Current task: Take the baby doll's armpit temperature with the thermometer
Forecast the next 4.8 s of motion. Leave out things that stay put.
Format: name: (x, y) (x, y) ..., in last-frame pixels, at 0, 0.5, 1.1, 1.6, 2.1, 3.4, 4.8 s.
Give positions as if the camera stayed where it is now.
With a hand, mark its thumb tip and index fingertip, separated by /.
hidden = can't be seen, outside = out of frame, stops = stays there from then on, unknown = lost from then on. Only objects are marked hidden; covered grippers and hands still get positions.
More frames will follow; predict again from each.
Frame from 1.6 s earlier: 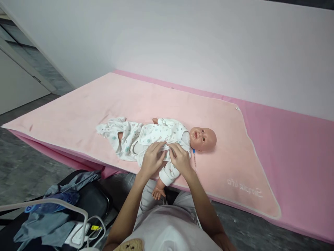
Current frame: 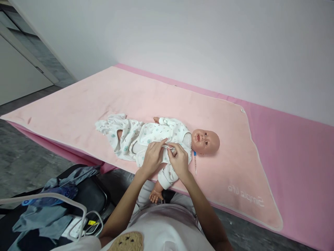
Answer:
left hand: (162, 149)/(168, 139) (165, 150)/(172, 141) (166, 151)/(171, 141) (165, 150)/(169, 141) (164, 151)/(169, 143) (163, 147)/(165, 142) (153, 150)/(157, 145)
right hand: (170, 148)/(167, 145) (174, 147)/(170, 146) (173, 148)/(171, 146) (173, 148)/(171, 146) (170, 150)/(169, 144) (168, 150)/(178, 139) (159, 149)/(155, 145)

